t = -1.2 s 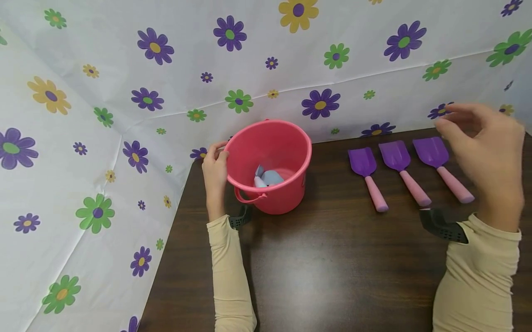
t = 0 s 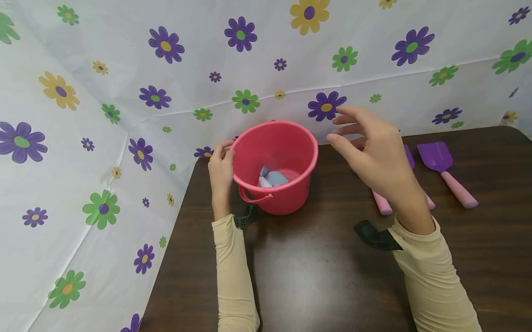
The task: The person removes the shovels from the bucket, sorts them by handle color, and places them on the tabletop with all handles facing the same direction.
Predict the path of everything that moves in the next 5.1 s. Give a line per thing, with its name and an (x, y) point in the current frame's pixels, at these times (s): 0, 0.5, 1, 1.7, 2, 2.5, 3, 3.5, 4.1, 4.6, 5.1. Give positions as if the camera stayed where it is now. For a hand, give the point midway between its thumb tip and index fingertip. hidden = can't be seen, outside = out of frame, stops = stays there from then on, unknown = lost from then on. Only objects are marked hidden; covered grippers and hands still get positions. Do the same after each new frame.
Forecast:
right hand: (334, 124) (290, 136) (269, 150) (256, 167) (253, 174) (250, 182) (251, 184) (253, 186) stops

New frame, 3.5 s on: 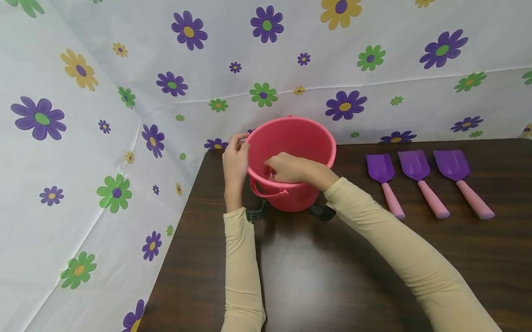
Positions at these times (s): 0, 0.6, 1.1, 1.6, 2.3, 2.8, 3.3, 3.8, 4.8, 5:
right hand: (268, 182) (268, 183) (268, 184) (268, 184) (269, 175) (272, 168) stops

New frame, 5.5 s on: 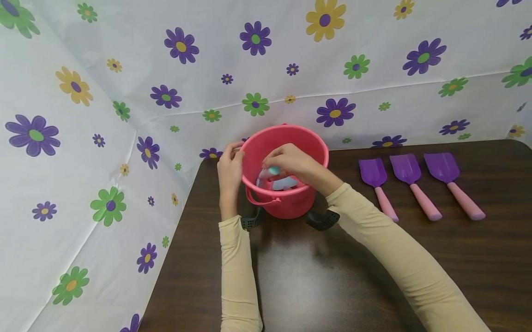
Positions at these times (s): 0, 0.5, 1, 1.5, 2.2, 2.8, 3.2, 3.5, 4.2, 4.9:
light blue toy shovel: (265, 173) (266, 166) (275, 155) (283, 147) (300, 137) (321, 137) (333, 144) (342, 148) (360, 146) (374, 149)
right hand: (261, 167) (265, 156) (287, 143) (298, 138) (315, 138) (334, 142) (342, 151) (350, 156) (368, 154) (383, 152)

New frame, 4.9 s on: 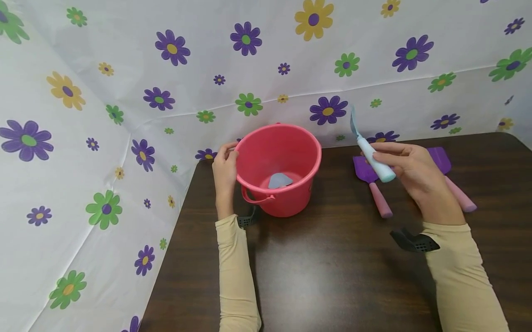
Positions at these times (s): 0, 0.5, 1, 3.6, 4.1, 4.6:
light blue toy shovel: (365, 146) (378, 150) (388, 161) hidden (414, 227) hidden
right hand: (374, 149) (383, 154) (391, 166) unknown

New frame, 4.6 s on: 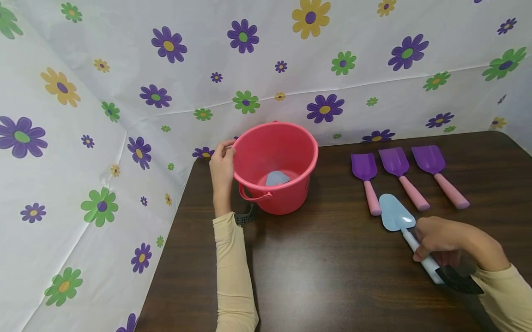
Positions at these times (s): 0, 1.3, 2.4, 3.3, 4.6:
light blue toy shovel: hidden (405, 245) (390, 215) stops

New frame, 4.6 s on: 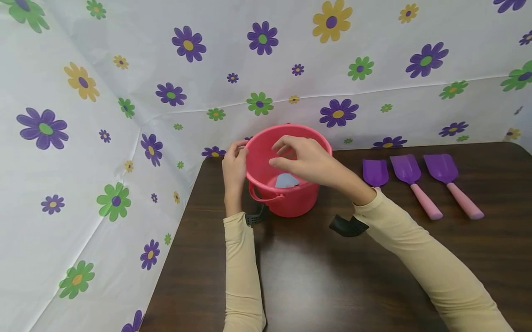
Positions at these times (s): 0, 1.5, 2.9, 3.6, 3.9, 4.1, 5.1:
light blue toy shovel: (286, 181) (286, 181) (285, 180) (288, 176) (290, 176) (290, 175) (304, 152)
right hand: (273, 160) (284, 187) (292, 182) (296, 170) (293, 167) (293, 164) (322, 135)

